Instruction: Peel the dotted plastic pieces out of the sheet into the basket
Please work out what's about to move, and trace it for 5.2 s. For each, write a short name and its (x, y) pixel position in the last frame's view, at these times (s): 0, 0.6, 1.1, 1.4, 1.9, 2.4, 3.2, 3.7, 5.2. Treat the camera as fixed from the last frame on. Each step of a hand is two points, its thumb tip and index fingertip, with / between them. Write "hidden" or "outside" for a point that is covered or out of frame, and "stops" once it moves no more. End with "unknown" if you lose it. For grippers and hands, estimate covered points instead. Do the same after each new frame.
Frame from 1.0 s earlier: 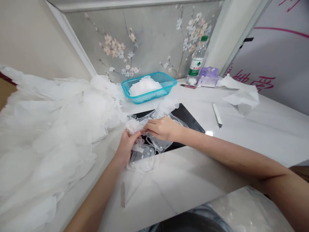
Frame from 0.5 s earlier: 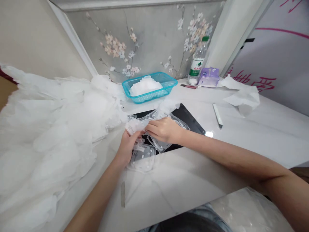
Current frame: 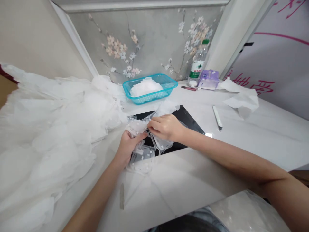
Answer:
left hand: (148, 132)/(141, 127) (147, 135)/(141, 129) (150, 132)/(145, 134) (148, 130)/(144, 135) (148, 132)/(144, 131) (145, 128)/(142, 136) (144, 136)/(143, 139) (148, 135)/(143, 140) (143, 137)/(140, 140)
right hand: (149, 126)/(151, 127) (149, 128)/(146, 127) (149, 127)/(148, 126) (148, 129)/(150, 129) (148, 130)/(151, 130) (148, 128)/(150, 127) (152, 117)/(153, 117) (149, 132)/(142, 130) (152, 120)/(154, 122)

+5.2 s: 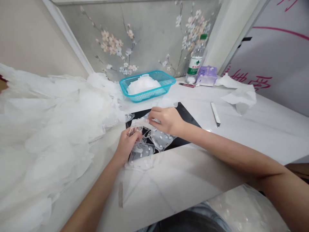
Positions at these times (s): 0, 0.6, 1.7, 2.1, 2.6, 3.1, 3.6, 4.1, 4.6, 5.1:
translucent die-cut plastic sheet: (146, 140) (146, 143) (146, 144) (146, 142) (150, 137) (149, 140) (151, 137) (152, 135) (152, 136) (150, 138)
left hand: (140, 135)/(138, 138) (144, 132)/(145, 134) (145, 128)/(144, 132) (143, 127)/(141, 134) (141, 133)/(141, 140) (141, 132)/(140, 136) (134, 130)/(127, 140) (125, 132)/(117, 140) (136, 128)/(133, 130) (146, 133)/(144, 124)
right hand: (149, 118)/(151, 120) (144, 130)/(141, 129) (145, 127)/(150, 129) (146, 129)/(142, 128) (157, 109)/(157, 113) (148, 123)/(149, 122) (156, 110)/(159, 112) (172, 99)/(174, 103) (154, 116)/(153, 110) (147, 111)/(153, 113)

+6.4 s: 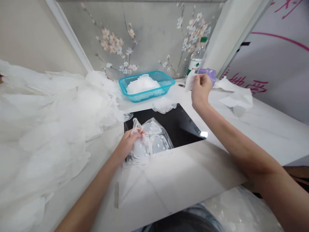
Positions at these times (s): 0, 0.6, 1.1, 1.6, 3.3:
translucent die-cut plastic sheet: (147, 140) (142, 140) (143, 142) (146, 141) (140, 133)
left hand: (142, 134)/(142, 135) (138, 126)/(130, 131) (147, 133)/(134, 135) (147, 138)/(136, 138) (135, 121)/(142, 127)
right hand: (196, 75)/(190, 78) (148, 128)/(143, 126) (146, 123)/(145, 127) unknown

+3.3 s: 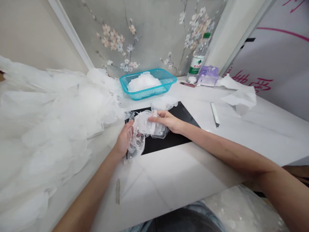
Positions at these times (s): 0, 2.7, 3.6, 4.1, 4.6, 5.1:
translucent die-cut plastic sheet: (141, 131) (140, 132) (139, 134) (141, 135) (145, 133) (155, 143)
dotted plastic piece: hidden hidden (146, 124) (142, 122) (174, 87) hidden
left hand: (136, 119)/(143, 125) (134, 118)/(141, 120) (146, 130)/(144, 128) (147, 129)/(149, 128) (148, 131)/(151, 136) (148, 142)/(147, 147)
right hand: (149, 120)/(148, 120) (147, 125)/(143, 119) (146, 121)/(145, 116) (145, 123)/(145, 126) (184, 78)/(185, 82) unknown

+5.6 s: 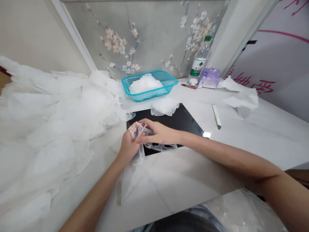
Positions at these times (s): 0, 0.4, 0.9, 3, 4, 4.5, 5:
translucent die-cut plastic sheet: (144, 142) (149, 129) (144, 125) (139, 136) (250, 126) stops
small stack of dotted plastic pieces: hidden hidden hidden hidden hidden (154, 109) (160, 129)
left hand: (146, 132)/(146, 128) (140, 126)/(138, 124) (122, 129)/(119, 123) (123, 122)/(125, 125) (125, 123)/(126, 124) (127, 123)/(130, 128) (148, 132)/(150, 129)
right hand: (140, 136)/(138, 125) (157, 114)/(154, 113) (149, 147)/(147, 145) (139, 148)/(144, 141) (186, 112)/(193, 98) (155, 113)/(152, 111) (168, 126)/(154, 125)

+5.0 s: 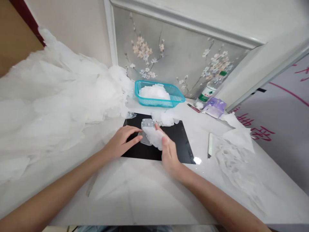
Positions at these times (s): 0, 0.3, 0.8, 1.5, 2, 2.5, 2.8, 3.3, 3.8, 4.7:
pile of dotted plastic pieces: (167, 117) (167, 117) (167, 117) (167, 117) (167, 117) (167, 117) (169, 113) (167, 115) (148, 120) (169, 82)
small stack of dotted plastic pieces: (154, 137) (155, 138) (147, 145) (147, 148) (148, 135) hidden hidden hidden hidden hidden
left hand: (141, 136)/(144, 133) (147, 140)/(148, 141) (142, 141)/(143, 142) (144, 144)/(149, 143) (142, 134)/(138, 120) (170, 130)/(167, 112) (174, 119)/(172, 108) (166, 116)/(168, 114) (144, 126)/(147, 116) (168, 90)/(165, 77)
right hand: (161, 136)/(149, 131) (167, 130)/(160, 147) (155, 138)/(156, 150) (153, 141)/(155, 153) (159, 136)/(161, 130) (171, 129)/(174, 125) (175, 127)/(177, 123) (174, 128)/(175, 124) (173, 128)/(174, 125) (171, 130)/(172, 126)

